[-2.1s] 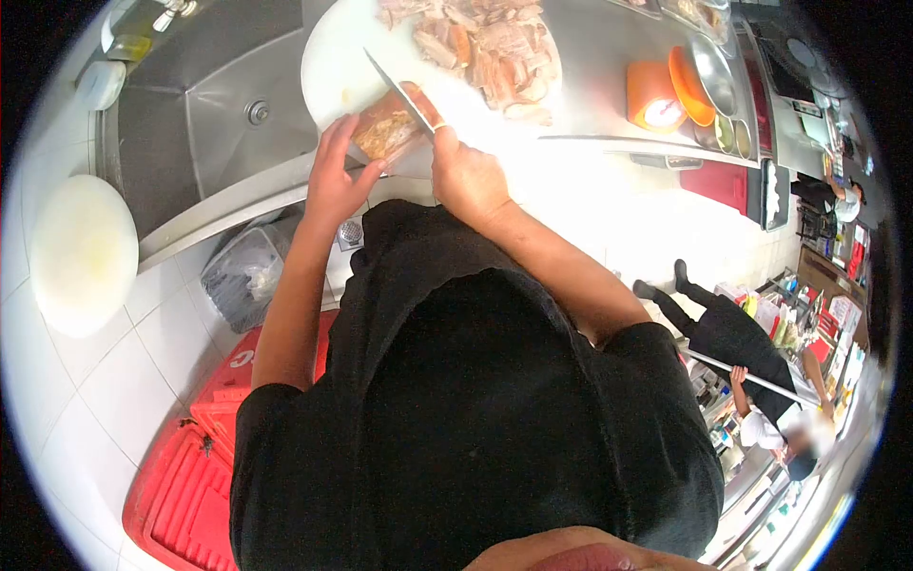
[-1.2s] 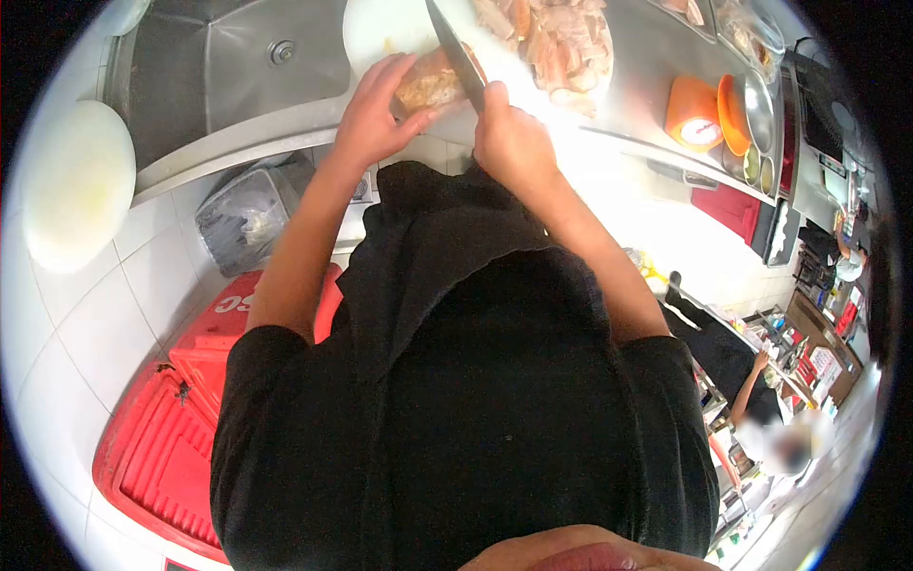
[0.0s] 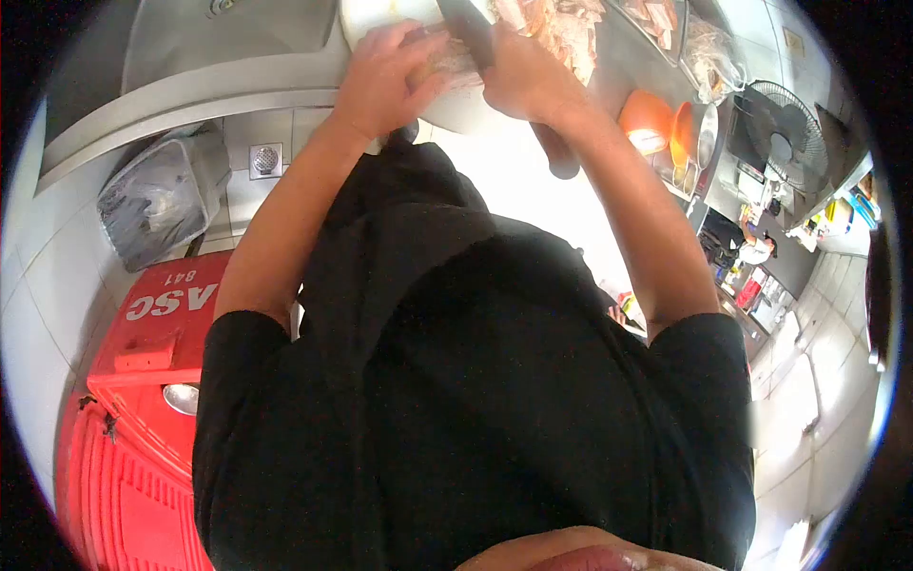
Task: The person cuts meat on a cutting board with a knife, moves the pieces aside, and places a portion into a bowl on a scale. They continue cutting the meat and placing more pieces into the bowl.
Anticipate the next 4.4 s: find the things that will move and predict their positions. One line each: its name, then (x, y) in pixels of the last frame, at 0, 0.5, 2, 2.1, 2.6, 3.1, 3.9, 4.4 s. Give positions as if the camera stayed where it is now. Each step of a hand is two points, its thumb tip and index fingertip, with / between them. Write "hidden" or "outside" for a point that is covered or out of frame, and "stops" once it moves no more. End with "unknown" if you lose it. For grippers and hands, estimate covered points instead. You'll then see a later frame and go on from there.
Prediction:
kitchen knife with dark wooden handle: (478, 40) (474, 36) (476, 35) (480, 40) (476, 28) (477, 32) (520, 103) (526, 99)
block of smoked pork belly: (447, 59) (451, 54) (445, 54) (448, 56) (451, 49) (463, 70) (488, 115) (502, 114)
left hand: (445, 78)/(447, 38) (445, 74)/(448, 35) (454, 86)/(456, 42) (457, 89)/(460, 45) (461, 82)/(460, 38) (459, 90)/(462, 50) (297, 189)/(281, 167) (363, 181)/(358, 173)
right hand: (499, 73)/(503, 50) (491, 68)/(493, 43) (497, 85)/(510, 68) (498, 89)/(510, 74) (503, 82)/(512, 64) (490, 81)/(496, 48) (518, 145)/(524, 127) (481, 158)/(513, 119)

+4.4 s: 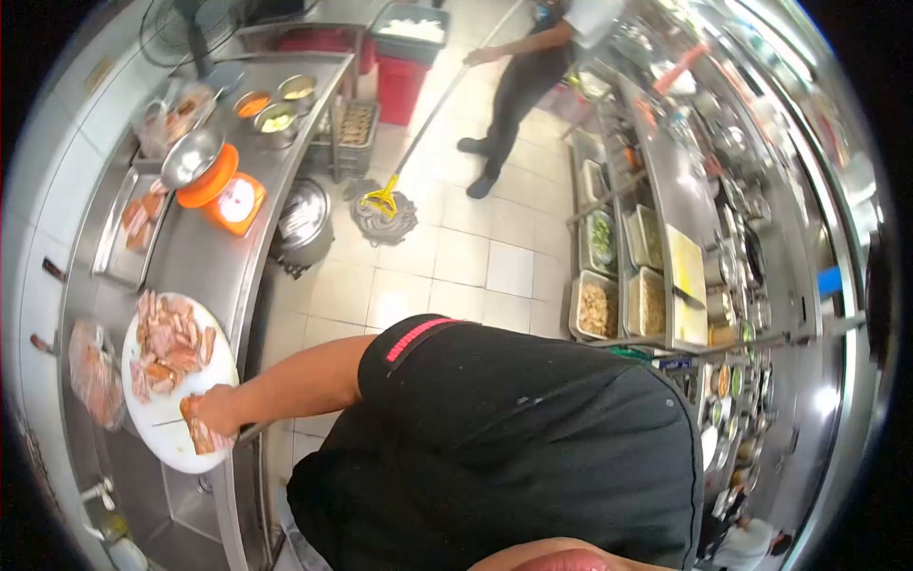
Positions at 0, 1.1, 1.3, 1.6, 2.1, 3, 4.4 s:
block of smoked pork belly: (203, 423) hidden hidden (192, 442) (192, 442) (198, 436) (188, 446)
left hand: (289, 464)/(291, 459) (293, 521)/(296, 512) (292, 514)/(293, 504) (296, 533)/(294, 522) (218, 505)/(210, 499) (197, 447)/(188, 445) (184, 459)/(179, 451)
right hand: (227, 438)/(204, 414) (84, 468)/(69, 446) (210, 432)/(207, 420) (228, 437)/(225, 423) (215, 445)/(213, 432) (203, 438)/(171, 433) (187, 437)/(167, 428)

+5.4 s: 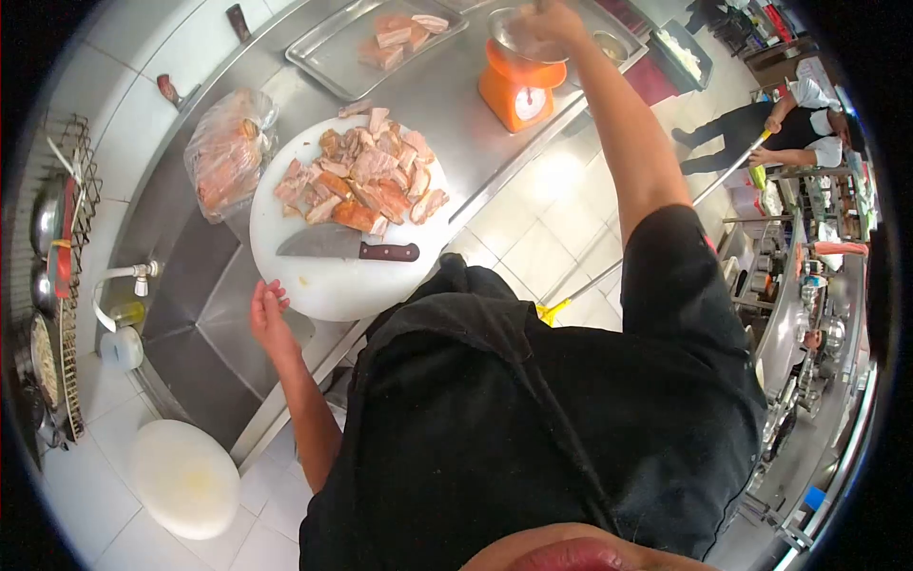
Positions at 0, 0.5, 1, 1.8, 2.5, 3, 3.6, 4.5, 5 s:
block of smoked pork belly: (525, 31) hidden hidden (446, 100) (337, 295) (539, 8) (540, 46) (521, 43) (515, 47)

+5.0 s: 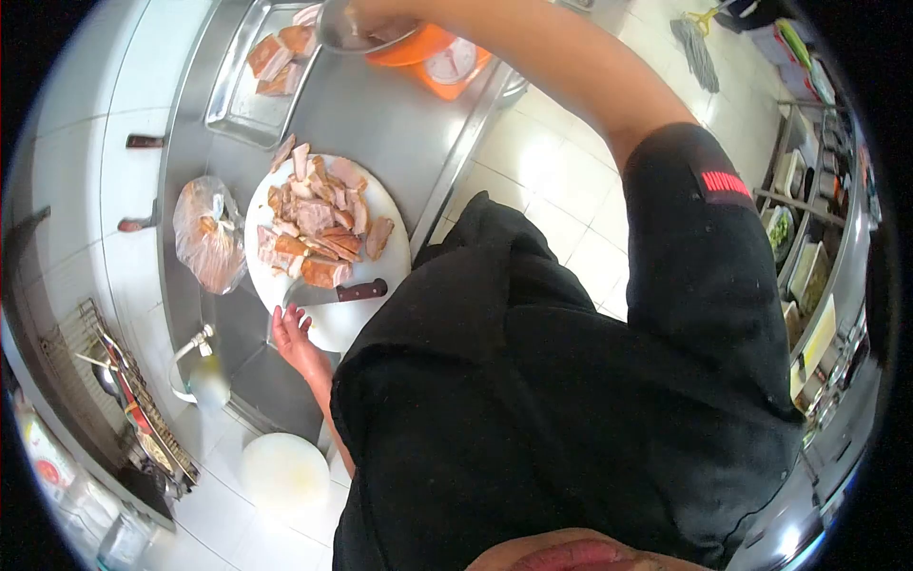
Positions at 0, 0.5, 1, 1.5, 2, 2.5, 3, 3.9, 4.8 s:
kitchen knife with dark wooden handle: (334, 294) (334, 294) (334, 294) (316, 291) (336, 300) (335, 304) (318, 313) (317, 310) (329, 313)
block of smoked pork belly: (368, 23) (263, 131) (324, 351) (327, 343) (332, 334) (337, 328) (335, 331) (333, 334) (333, 339)
left hand: (288, 316)/(279, 308) (295, 337)/(289, 330) (315, 384)/(306, 377) (331, 352)/(311, 344) (329, 343)/(317, 333) (331, 338)/(321, 327) (329, 340)/(319, 330) (324, 345)/(319, 331) (325, 349)/(316, 336)
right hand: (375, 36)/(383, 13) (225, 120)/(245, 67) (332, 362)/(311, 337) (352, 308)/(333, 299) (344, 319)/(342, 302) (340, 318)/(337, 305) (320, 328)/(325, 315) (338, 335)/(340, 317) (361, 332)/(355, 316)

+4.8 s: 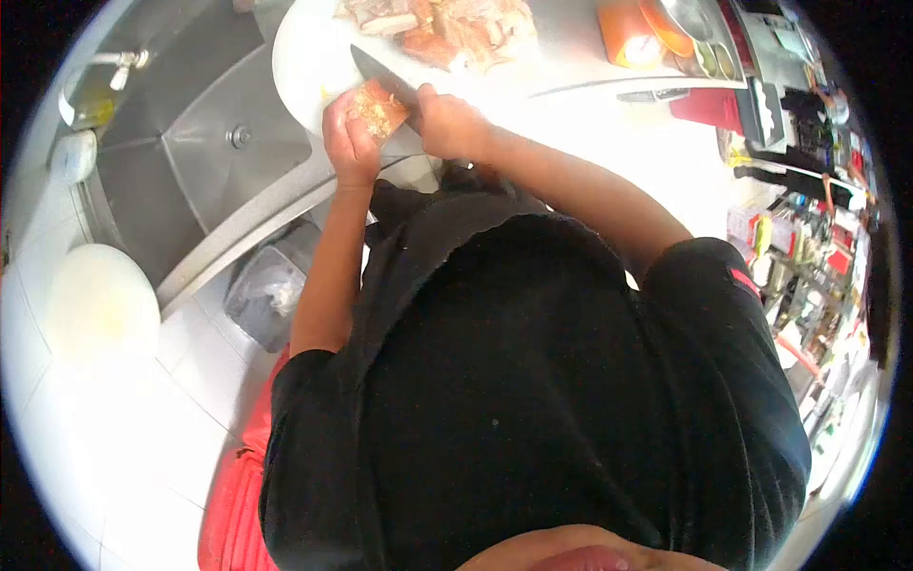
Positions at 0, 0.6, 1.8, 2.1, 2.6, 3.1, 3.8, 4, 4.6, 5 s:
kitchen knife with dark wooden handle: (395, 86) (392, 80) (423, 95) (423, 95) (423, 95) (423, 95) (423, 95) (423, 95) (389, 78) (376, 83)
block of smoked pork belly: (377, 111) (377, 120) outside (677, 5) hidden hidden (491, 17) (399, 72) (353, 112) (354, 108)
left hand: (354, 116)/(354, 95) (357, 128)/(347, 108) (299, 168)/(292, 154) (315, 149)/(304, 136) unknown
right hand: (430, 127)/(431, 109) (437, 114)/(430, 99) outside outside unknown

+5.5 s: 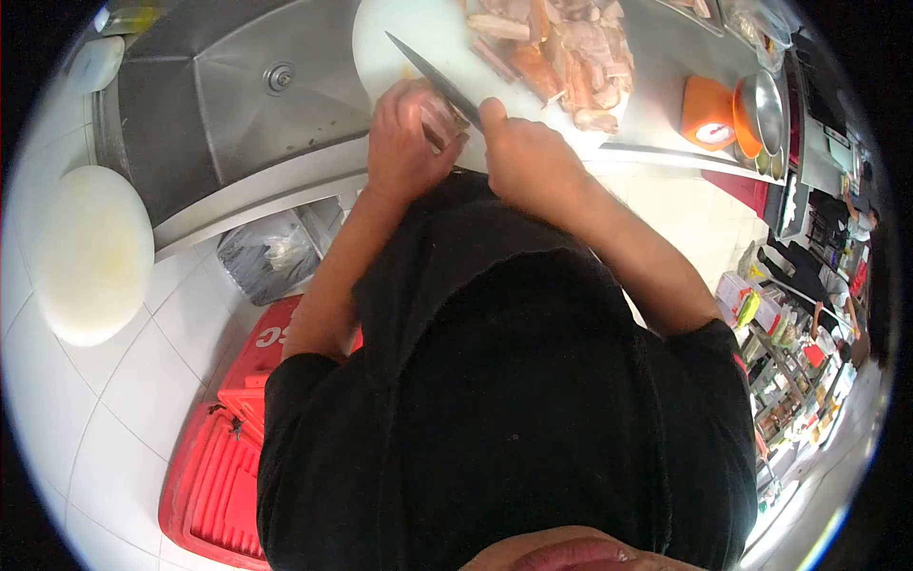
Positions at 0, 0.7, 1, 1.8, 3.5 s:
kitchen knife with dark wooden handle: (454, 96) (455, 92) (465, 79) (418, 88) (418, 88)
block of smoked pork belly: (435, 114) (440, 120) (424, 121) (457, 132) (769, 127)
left hand: (459, 136)/(429, 91) (457, 132)/(428, 87) (447, 138)/(413, 91) (426, 124)/(424, 86) (492, 155)/(474, 132)
right hand: (503, 154)/(501, 127) (478, 141)/(484, 120) (497, 121)/(496, 99) (471, 163)/(490, 105) (784, 122)/(791, 131)

